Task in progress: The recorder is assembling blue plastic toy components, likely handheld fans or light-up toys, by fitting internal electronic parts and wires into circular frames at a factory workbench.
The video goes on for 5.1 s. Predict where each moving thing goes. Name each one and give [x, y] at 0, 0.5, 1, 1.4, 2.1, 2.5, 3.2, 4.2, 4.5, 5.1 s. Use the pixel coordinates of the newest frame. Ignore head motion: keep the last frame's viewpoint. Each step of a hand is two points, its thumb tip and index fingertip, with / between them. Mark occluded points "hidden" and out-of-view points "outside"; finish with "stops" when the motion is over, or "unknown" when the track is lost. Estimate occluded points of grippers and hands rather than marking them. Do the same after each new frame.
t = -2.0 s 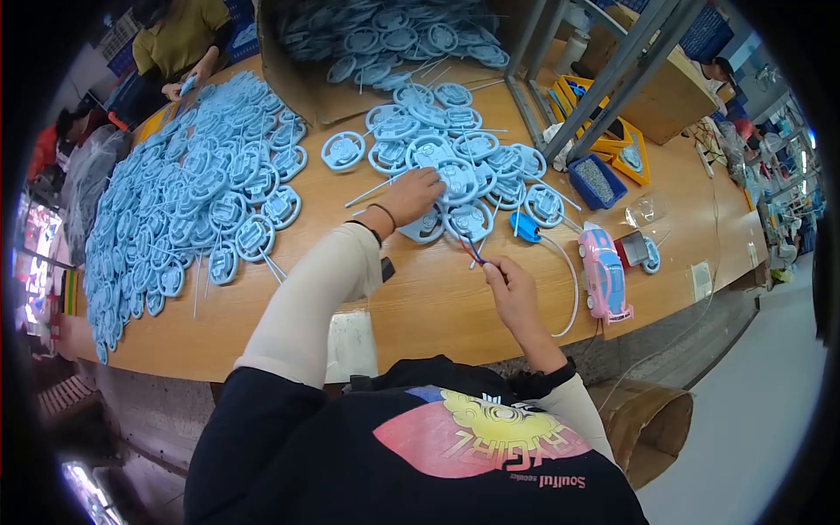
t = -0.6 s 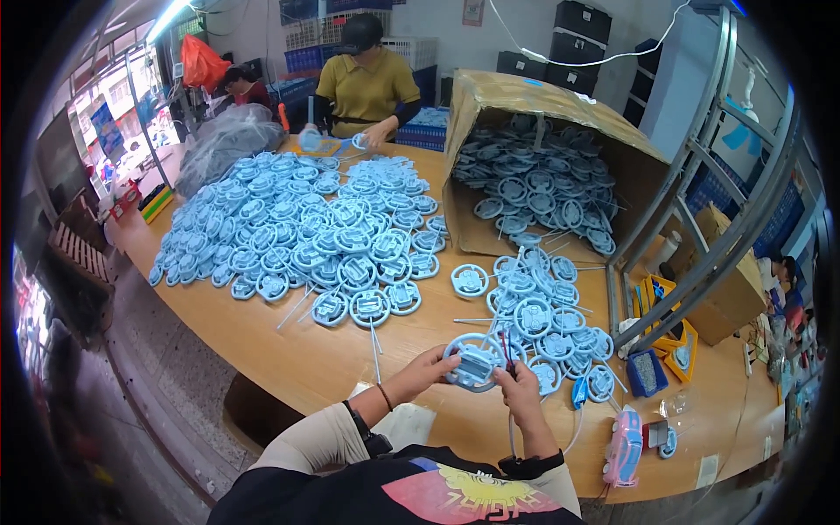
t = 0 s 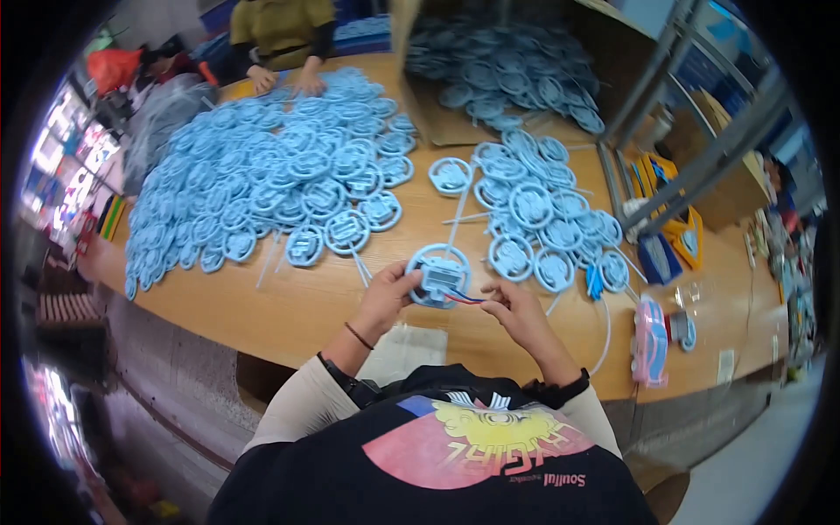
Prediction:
red and blue test leads on white cable: [475, 301] [486, 305] [472, 310] [468, 316] [498, 265] [478, 264] [480, 283] [480, 286] [479, 292] [532, 286]
blue toy steering wheel with antenna: [438, 276] [465, 289] [451, 293] [445, 301] hidden hidden hidden hidden hidden hidden
blue toy steering wheel with antenna: [512, 256] [512, 256] [512, 256] [512, 256] [506, 241] [483, 225] [460, 260] [464, 271] [463, 273] [318, 171]
left hand: [420, 275]/[428, 271] [445, 278]/[453, 276] [430, 277]/[448, 281] [428, 283]/[447, 290] [433, 262]/[446, 277] [449, 234]/[469, 232] [434, 250]/[443, 246] [437, 256]/[449, 261] [435, 254]/[459, 261] [301, 185]/[331, 180]
right hand: [484, 307]/[489, 303] [495, 312]/[500, 310] [482, 317]/[486, 315] [476, 321]/[481, 318] [500, 276]/[508, 271] [480, 270]/[490, 261] [487, 289]/[498, 284] [487, 293]/[499, 290] [485, 298]/[495, 296] [533, 295]/[541, 290]

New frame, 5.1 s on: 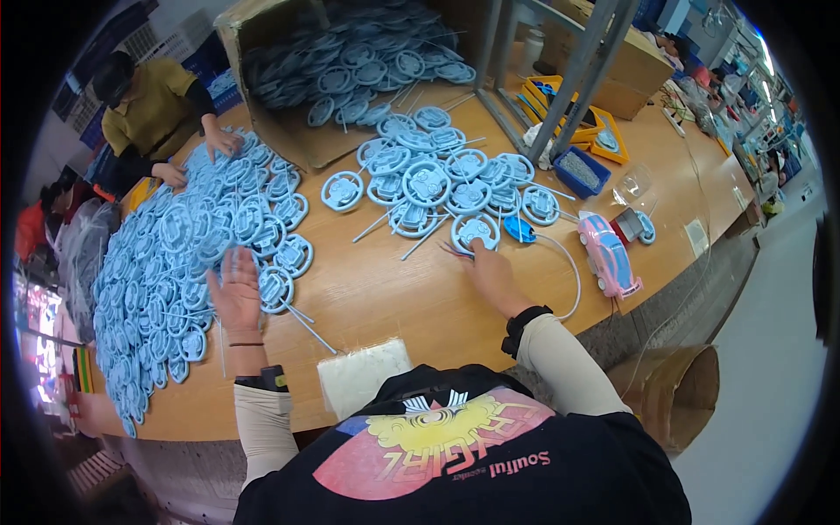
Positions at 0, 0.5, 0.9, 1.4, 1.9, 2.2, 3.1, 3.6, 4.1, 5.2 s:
red and blue test leads on white cable: [462, 255] [409, 262] [406, 283] [405, 289] [402, 293] [398, 296] [427, 282] [420, 283] [399, 282] [420, 300]
blue toy steering wheel with antenna: [475, 232] [399, 275] [362, 271] [373, 285] [381, 288] [377, 290] hidden hidden hidden hidden
blue toy steering wheel with antenna: [343, 190] [343, 190] [343, 190] [343, 190] [343, 190] [343, 190] [343, 190] [329, 220] [373, 273] [315, 261]
left hand: [208, 271]/[231, 252] [376, 281]/[399, 274] [340, 275]/[350, 265] [350, 278]/[357, 270] [359, 278]/[368, 273] [349, 276]/[370, 276] [324, 210]/[317, 192] [330, 222]/[325, 216] [352, 275]/[360, 267] [297, 268]/[313, 263]
right hand: [466, 263]/[473, 254] [408, 272]/[409, 273] [420, 282]/[428, 272] [417, 288]/[424, 281] [411, 294]/[419, 287] [408, 296]/[415, 289] [436, 286]/[444, 283] [430, 284]/[438, 284] [410, 281]/[419, 275] [426, 304]/[433, 299]

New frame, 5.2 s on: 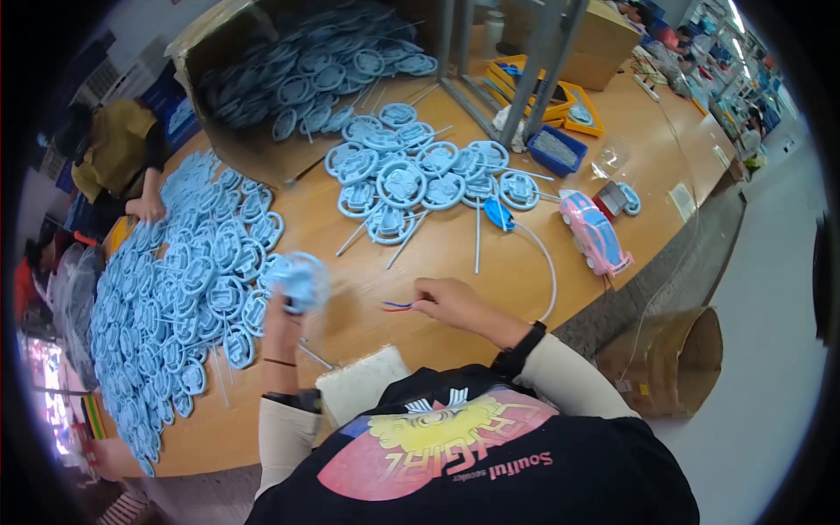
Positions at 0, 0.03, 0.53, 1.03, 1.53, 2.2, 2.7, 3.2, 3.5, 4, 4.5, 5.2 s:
red and blue test leads on white cable: [407, 306] [410, 304] [430, 288] [433, 285] [386, 317] [402, 304] [415, 297] [424, 358] stops
blue toy steering wheel with antenna: [297, 281] [267, 273] hidden hidden hidden hidden hidden hidden hidden hidden hidden hidden
blue toy steering wheel with antenna: [400, 182] [400, 182] [400, 182] [362, 211] [365, 299] [381, 290] [394, 287] [215, 244] hidden hidden hidden hidden
blue toy steering wheel with antenna: hidden hidden hidden hidden hidden hidden hidden hidden hidden [359, 220] [330, 299] [327, 318]
blue toy steering wheel with antenna: [444, 190] [444, 190] [444, 190] [444, 190] [444, 190] [444, 190] [444, 190] [444, 190] [444, 190] [444, 190] [389, 247] [378, 267]
blue toy steering wheel with antenna: hidden hidden hidden hidden [435, 158] [435, 158] [435, 158] [435, 158] [435, 158] [435, 158] [395, 203] [436, 245]
blue toy steering wheel with antenna: [390, 223] [390, 223] [390, 223] [390, 223] [390, 223] [390, 223] [390, 223] [390, 223] [390, 223] [390, 223] [371, 287] [369, 312]
blue toy steering wheel with antenna: hidden hidden hidden hidden hidden hidden hidden hidden hidden hidden [396, 188] [388, 209]
blue toy steering wheel with antenna: hidden hidden hidden hidden hidden hidden hidden [410, 138] [410, 138] [410, 138] [381, 165] [392, 180]
blue toy steering wheel with antenna: [518, 189] [518, 189] [518, 189] [518, 189] [518, 189] [518, 189] [518, 189] [518, 189] [518, 189] [498, 172] [433, 181] [423, 197]
blue toy steering wheel with antenna: hidden hidden hidden hidden hidden hidden hidden hidden [340, 103] [340, 103] [340, 103] [365, 119]
blue toy steering wheel with antenna: hidden hidden hidden hidden hidden hidden hidden hidden [313, 115] [313, 115] [313, 115] [335, 124]
blue toy steering wheel with antenna: hidden hidden hidden hidden hidden hidden hidden hidden [283, 122] [283, 122] [283, 122] [302, 122]
left hand: [280, 290]/[295, 281] [251, 287]/[266, 273] [373, 194]/[379, 184] [355, 213]/[350, 205] [351, 282]/[357, 274] [355, 285]/[364, 275] [366, 277]/[388, 275] [201, 258]/[213, 248] [239, 217]/[246, 213] [376, 140]/[365, 128] [352, 205]/[350, 188] [345, 131]/[329, 121]
right hand: [413, 309]/[420, 302] [419, 307]/[425, 301] [440, 293]/[447, 292] [442, 290]/[449, 290] [403, 312]/[412, 310] [413, 302]/[421, 299] [424, 296]/[431, 294] [421, 334]/[424, 332] [489, 210]/[504, 206] [470, 177]/[493, 165] [414, 209]/[418, 192] [430, 217]/[433, 197]

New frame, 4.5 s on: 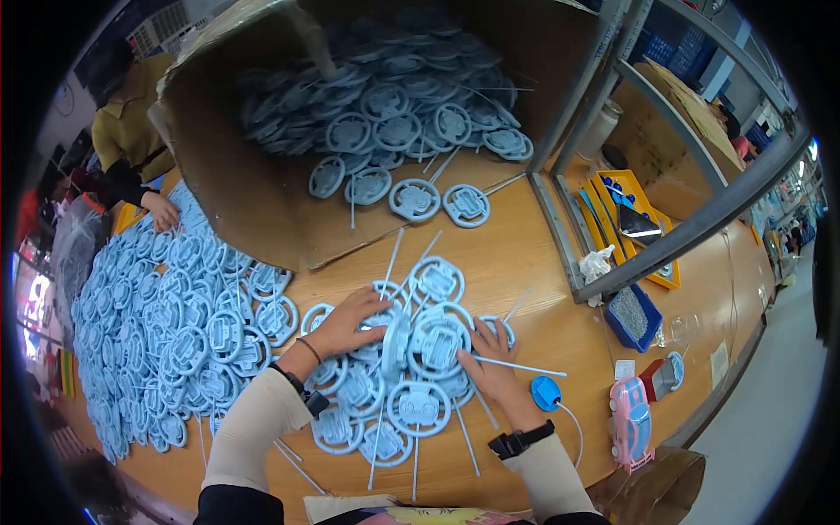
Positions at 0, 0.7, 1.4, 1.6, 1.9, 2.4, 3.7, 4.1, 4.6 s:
red and blue test leads on white cable: [421, 505] [421, 505] [421, 505] [421, 505] [419, 497] [433, 502] [427, 494] [433, 494] [434, 478]
blue toy steering wheel with antenna: hidden hidden [307, 365] [312, 368] [313, 354] [308, 444] [391, 483] [398, 486] [126, 318]
blue toy steering wheel with antenna: [337, 428] [330, 451] stops
blue toy steering wheel with antenna: [395, 348] [377, 367] stops
blue toy steering wheel with antenna: [419, 407] [403, 430] stops
blue toy steering wheel with antenna: [440, 344] [471, 400] stops
blue toy steering wheel with antenna: [387, 441] [381, 462] stops
blue toy steering wheel with antenna: [446, 324] [430, 353] stops
blue toy steering wheel with antenna: [436, 282] [444, 308] stops
blue toy steering wheel with antenna: [493, 336] [475, 353] [478, 368] stops
blue toy steering wheel with antenna: [358, 391] [347, 406] stops
blue toy steering wheel with antenna: [413, 199] [431, 204] [485, 261] stops
blue toy steering wheel with antenna: [369, 185] [392, 197] [411, 287] stops
blue toy steering wheel with antenna: [327, 176] [351, 175] [377, 259] stops
left hand: [387, 331]/[390, 302] [402, 206]/[385, 183] [293, 343]/[296, 318] [305, 375]/[305, 342] [324, 357]/[293, 323] [286, 431]/[290, 426] [368, 472]/[380, 466] [371, 469]/[392, 466] [268, 419]/[269, 392]
right hand: [459, 355]/[469, 327] [474, 370]/[484, 343] [485, 401]/[498, 393] [467, 459]/[476, 445] [445, 511]/[451, 496] [449, 510]/[452, 502] [442, 502]/[453, 493] [439, 502]/[451, 496] [443, 485]/[452, 479]

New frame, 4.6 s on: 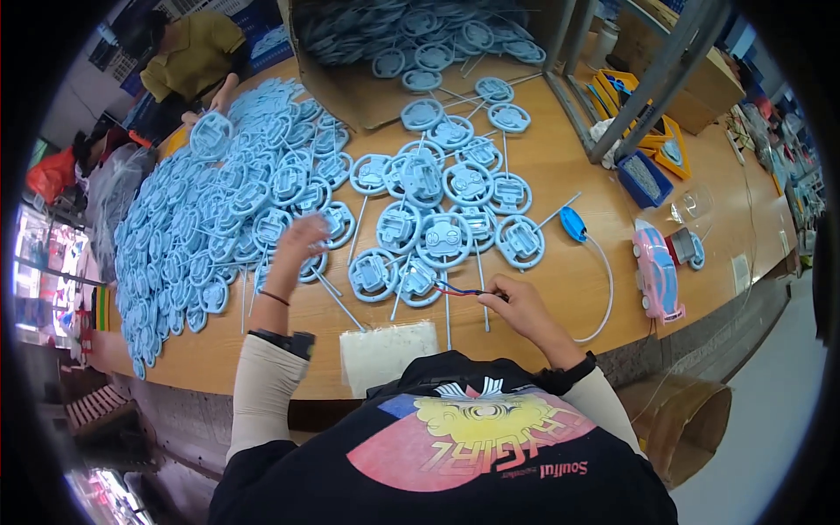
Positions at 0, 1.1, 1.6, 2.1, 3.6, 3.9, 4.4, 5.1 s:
red and blue test leads on white cable: [472, 291] [480, 278] [476, 273] [466, 276] [474, 271] [485, 271] [477, 261] [471, 263]
blue toy steering wheel with antenna: [374, 273] [320, 259] [434, 254] [438, 262] hidden hidden hidden hidden
blue toy steering wheel with antenna: [421, 177] [421, 177] [421, 177] [421, 177] [421, 177] [425, 180] [398, 204] [451, 241]
left hand: [320, 232]/[323, 219] [309, 267]/[312, 239] [407, 251]/[412, 245] [404, 256]/[418, 253] [355, 174]/[354, 155] [407, 167]/[403, 159] [384, 192]/[389, 199] [412, 241]/[425, 231]
right hand: [482, 300]/[489, 298] [492, 286]/[491, 281] [490, 279]/[490, 274] [481, 281]/[481, 276] [485, 276]/[485, 273] [494, 277]/[493, 273] [488, 268]/[489, 261] [483, 270]/[486, 265]

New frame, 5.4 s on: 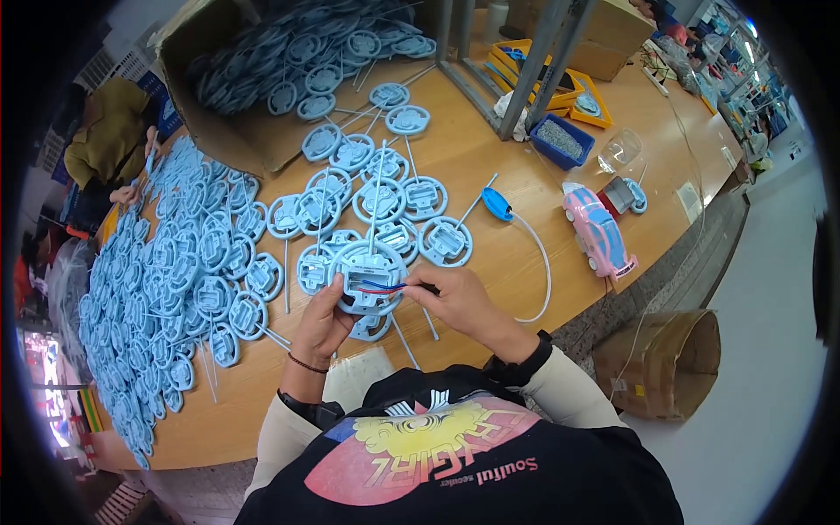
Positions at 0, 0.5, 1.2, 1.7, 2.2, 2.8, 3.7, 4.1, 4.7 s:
blue toy steering wheel with antenna: [286, 215] [286, 215] [286, 215] [286, 215] [269, 220] [368, 281] [369, 283] [316, 271] [365, 281]
left hand: [335, 277]/[356, 268] [332, 277]/[356, 266] [331, 279]/[355, 268] [239, 241]/[242, 225] [259, 224]/[258, 215] [338, 274]/[344, 263] [338, 281]/[362, 274] [293, 271]/[312, 261] [333, 275]/[355, 266]

